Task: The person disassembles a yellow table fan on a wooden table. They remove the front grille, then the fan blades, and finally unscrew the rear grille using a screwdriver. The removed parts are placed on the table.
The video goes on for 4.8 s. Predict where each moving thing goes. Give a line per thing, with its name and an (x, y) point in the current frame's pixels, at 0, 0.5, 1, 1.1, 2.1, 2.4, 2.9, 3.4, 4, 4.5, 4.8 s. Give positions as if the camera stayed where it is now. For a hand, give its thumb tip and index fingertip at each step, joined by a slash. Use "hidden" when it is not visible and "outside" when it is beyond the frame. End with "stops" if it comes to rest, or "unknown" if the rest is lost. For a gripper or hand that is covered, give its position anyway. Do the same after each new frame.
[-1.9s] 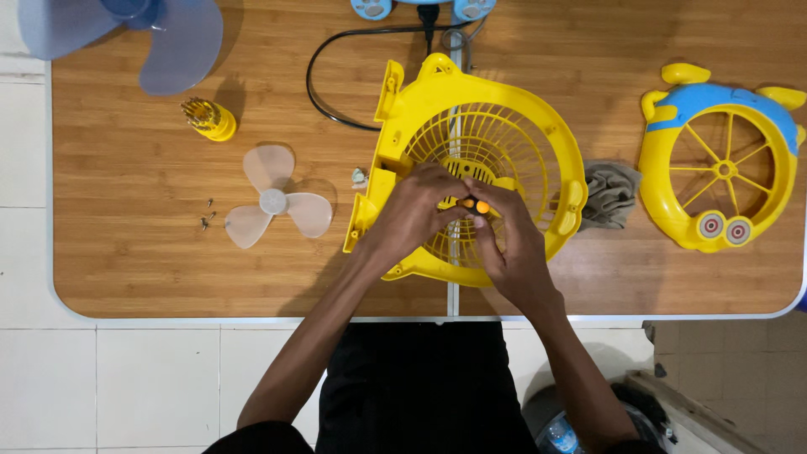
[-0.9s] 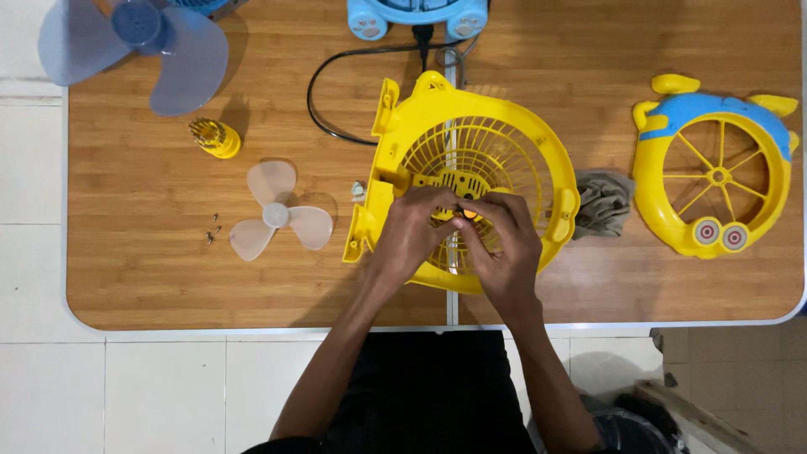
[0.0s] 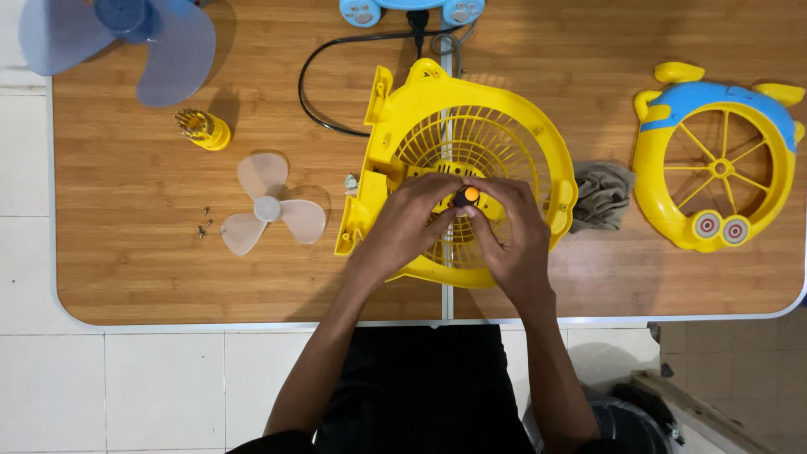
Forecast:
black and orange screwdriver: (465, 198) (468, 197) (468, 199) (465, 193) (465, 192) (465, 197) (467, 191) (468, 197) (450, 167) (433, 176) (443, 178)
left hand: (464, 213)/(469, 184) (475, 215)/(467, 187) (462, 211)/(452, 189) (467, 211)/(465, 176) (465, 209)/(464, 180) (462, 208)/(454, 182) (466, 205)/(456, 176) (460, 212)/(453, 188) (412, 169)/(414, 145) (379, 196)/(400, 142) (376, 201)/(407, 146)
right hand: (469, 210)/(476, 180) (472, 208)/(482, 180) (460, 207)/(471, 183) (468, 206)/(487, 161) (464, 208)/(479, 171) (451, 213)/(471, 178) (467, 206)/(478, 169) (454, 211)/(476, 162) (451, 177)/(453, 143) (436, 181)/(433, 154) (452, 182)/(447, 159)

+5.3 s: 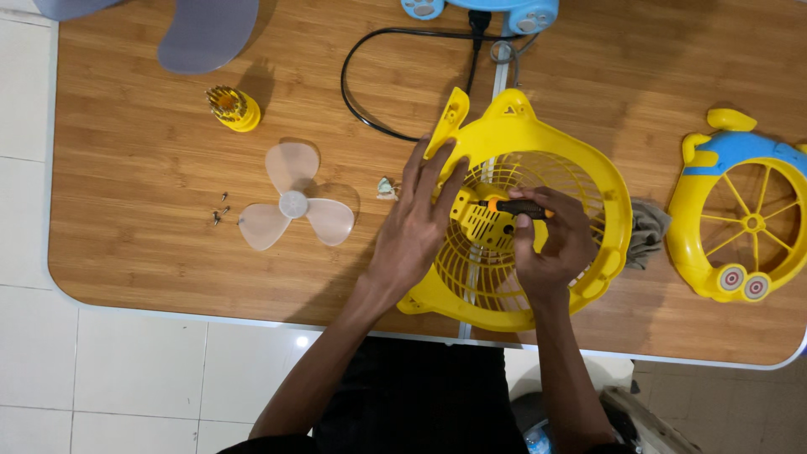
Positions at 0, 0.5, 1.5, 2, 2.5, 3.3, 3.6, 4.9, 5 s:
black and orange screwdriver: (512, 207) (499, 210) (467, 206) (466, 209) (458, 211) (454, 216) hidden (465, 215) (464, 214)
yellow fan housing with rear grille: (520, 217) (520, 218) (507, 205) stops
left hand: (417, 207)/(460, 162) (419, 206)/(462, 161) (453, 201)/(475, 175) (462, 221)/(476, 188) (468, 225)/(462, 199) (462, 228)/(455, 209) (455, 220)/(466, 195) (468, 227)/(465, 197) (458, 231)/(479, 206)
right hand: (522, 213)/(538, 194) (506, 215)/(519, 196) (464, 220)/(470, 198) (464, 217)/(481, 193) (460, 220)/(478, 199) (455, 228)/(471, 195) (460, 221)/(478, 177) (464, 226)/(484, 172) (466, 225)/(486, 174)

